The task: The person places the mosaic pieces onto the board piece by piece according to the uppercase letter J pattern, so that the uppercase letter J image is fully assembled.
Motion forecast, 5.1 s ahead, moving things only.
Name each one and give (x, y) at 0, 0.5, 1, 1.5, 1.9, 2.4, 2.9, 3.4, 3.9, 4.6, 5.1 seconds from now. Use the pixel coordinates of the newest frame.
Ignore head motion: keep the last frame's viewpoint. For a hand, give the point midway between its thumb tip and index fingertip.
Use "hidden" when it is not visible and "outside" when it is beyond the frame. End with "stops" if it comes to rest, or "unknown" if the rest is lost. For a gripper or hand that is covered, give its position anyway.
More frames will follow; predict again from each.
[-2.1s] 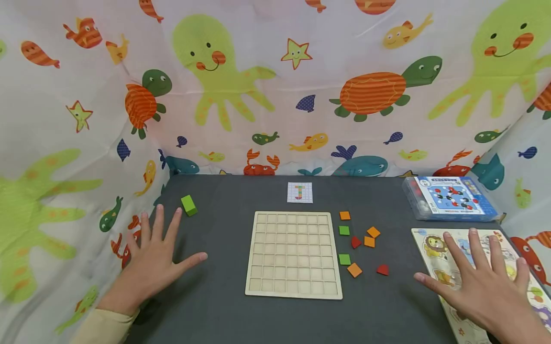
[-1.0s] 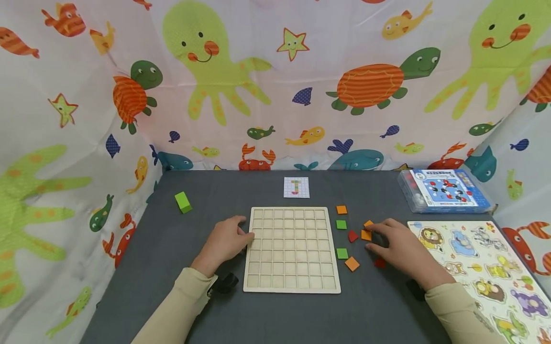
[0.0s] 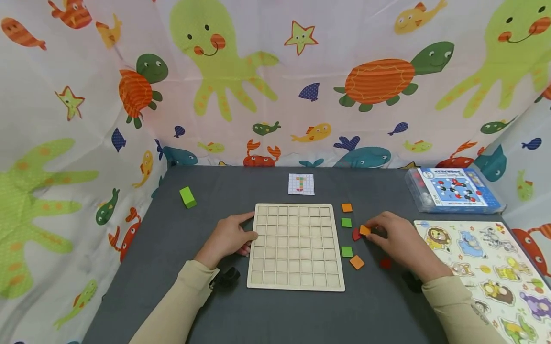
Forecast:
orange square tile: (365, 230) (312, 218) (282, 219) stops
right hand: (365, 232) (314, 218) (286, 217) (284, 220) (286, 219) (286, 219) (287, 217) (353, 215) (374, 221) stops

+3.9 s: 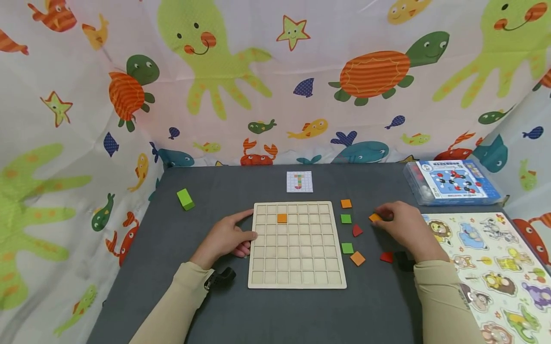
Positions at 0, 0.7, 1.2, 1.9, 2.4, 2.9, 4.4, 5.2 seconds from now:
orange square tile: (375, 218) (376, 217) (372, 216) (310, 214) (303, 217) stops
right hand: (373, 217) (377, 218) (374, 217) (314, 214) (307, 216) (306, 216) (321, 215) (347, 246)

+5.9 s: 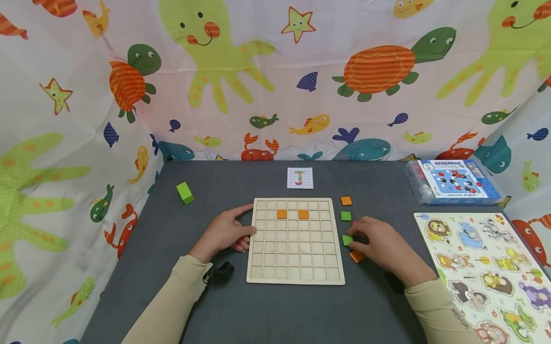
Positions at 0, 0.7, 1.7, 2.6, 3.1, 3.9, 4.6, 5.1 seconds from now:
green square tile: (348, 240) (301, 216) (292, 214) stops
orange square tile: (346, 201) (346, 201) (346, 201) (346, 200) (346, 200) (340, 204) (296, 219) (294, 223)
right hand: (349, 241) (305, 218) (295, 214) (327, 199) (349, 200) (342, 204) (299, 220) (297, 223)

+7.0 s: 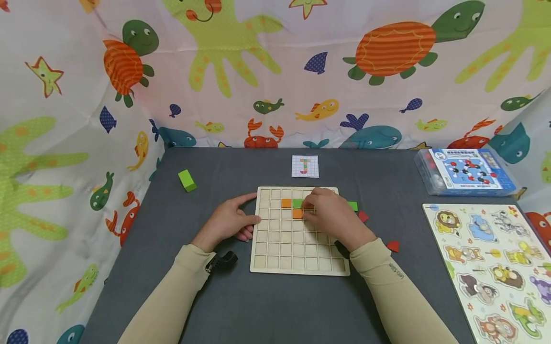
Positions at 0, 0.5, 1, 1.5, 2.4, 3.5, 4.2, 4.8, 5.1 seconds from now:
green square tile: (353, 205) (353, 205) (352, 207) (352, 206) (315, 215) (296, 226) stops
right hand: (306, 212) (344, 209) (358, 210) (354, 206) (319, 216) (301, 226) (301, 226) (304, 224) (315, 222)

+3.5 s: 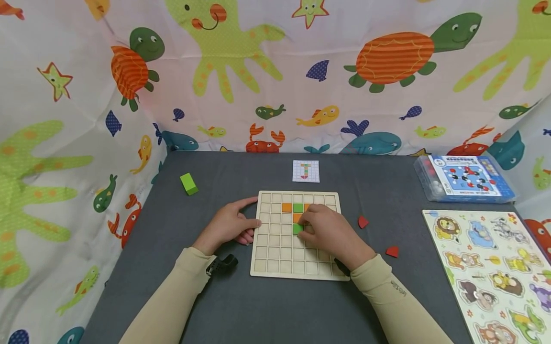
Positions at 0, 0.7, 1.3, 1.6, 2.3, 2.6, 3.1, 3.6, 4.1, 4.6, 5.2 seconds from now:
orange square tile: hidden hidden hidden hidden (362, 252) (365, 254) (355, 244) (310, 235) (297, 240) stops
right hand: (302, 230) (302, 230) (305, 227) (316, 226) (359, 250) (365, 255) (355, 246) (313, 237) (302, 242) stops

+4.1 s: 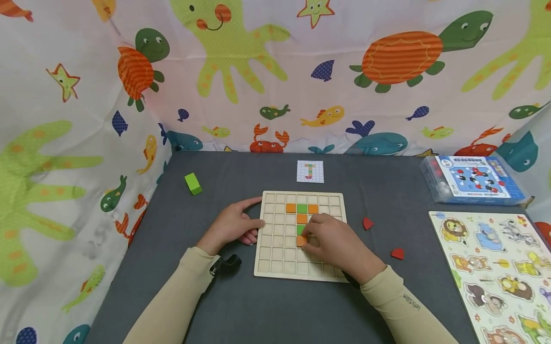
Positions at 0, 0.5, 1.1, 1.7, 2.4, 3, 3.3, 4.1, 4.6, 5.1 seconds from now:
red quarter-circle tile: (398, 254) (398, 254) (398, 254) (398, 254) (398, 254) (398, 254) (398, 254) (400, 254) (390, 242) (380, 240)
right hand: (306, 243) (306, 244) (306, 244) (308, 242) (309, 242) (323, 238) (352, 247) (400, 269) (392, 248) (377, 243)

